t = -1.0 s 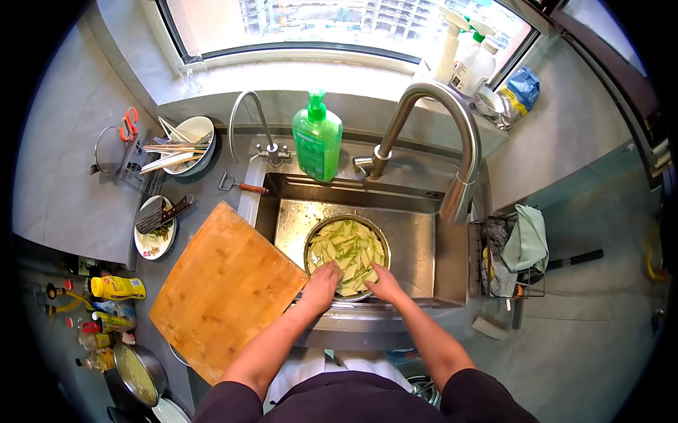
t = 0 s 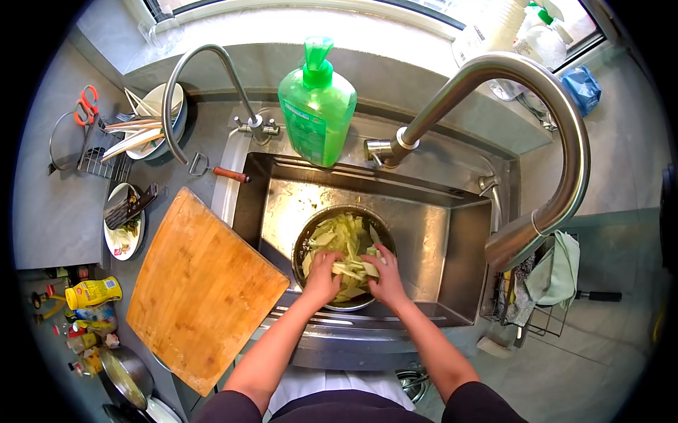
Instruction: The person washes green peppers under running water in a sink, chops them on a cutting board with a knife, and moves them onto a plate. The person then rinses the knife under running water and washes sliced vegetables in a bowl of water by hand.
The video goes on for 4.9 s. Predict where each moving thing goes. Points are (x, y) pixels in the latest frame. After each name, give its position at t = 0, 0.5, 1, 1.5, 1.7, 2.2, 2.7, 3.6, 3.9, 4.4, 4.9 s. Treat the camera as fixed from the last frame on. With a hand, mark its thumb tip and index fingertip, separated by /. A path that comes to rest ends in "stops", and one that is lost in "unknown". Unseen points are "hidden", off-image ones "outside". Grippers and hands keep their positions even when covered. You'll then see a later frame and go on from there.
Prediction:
white plate with red logo: (162, 411) (162, 411) (162, 411) (162, 411) (162, 411) (163, 413) (181, 411) (216, 293) stops
bunch of pale green vegetable slices: (353, 266) (348, 259) (349, 264) (347, 251) (347, 251) (347, 251) (347, 251) (347, 251) (350, 259) (349, 252) (345, 253)
left hand: (339, 278)/(341, 250) (332, 265)/(335, 247) (341, 280)/(334, 259) (230, 331)/(215, 312) (175, 382)/(164, 372) outside outside/(185, 421) (271, 333)/(270, 313) (338, 248)/(319, 229) (346, 254)/(338, 244) (336, 267)/(331, 244)
right hand: (364, 281)/(365, 251) (365, 264)/(360, 244) (368, 281)/(362, 256) (255, 315)/(252, 304) (177, 380)/(173, 371) (167, 412)/(166, 403) (186, 409)/(182, 401) (306, 285)/(310, 268) (356, 241)/(372, 220) (357, 270)/(353, 256) (348, 262)/(354, 241)

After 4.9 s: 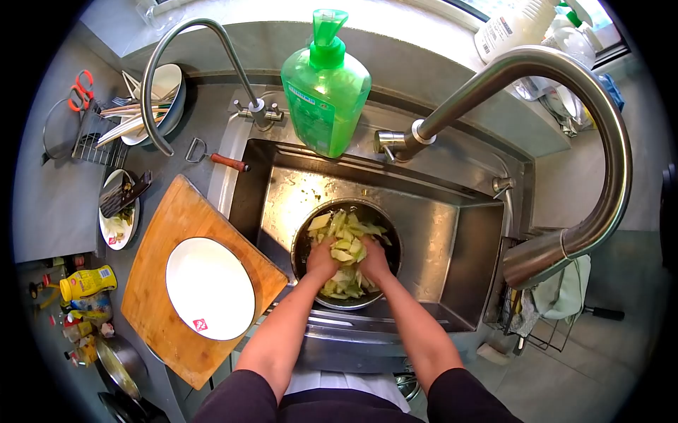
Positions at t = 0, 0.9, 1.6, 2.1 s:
left hand: (338, 263)/(333, 238) (345, 272)/(346, 243) (330, 244)/(331, 240) (344, 252)/(343, 244)

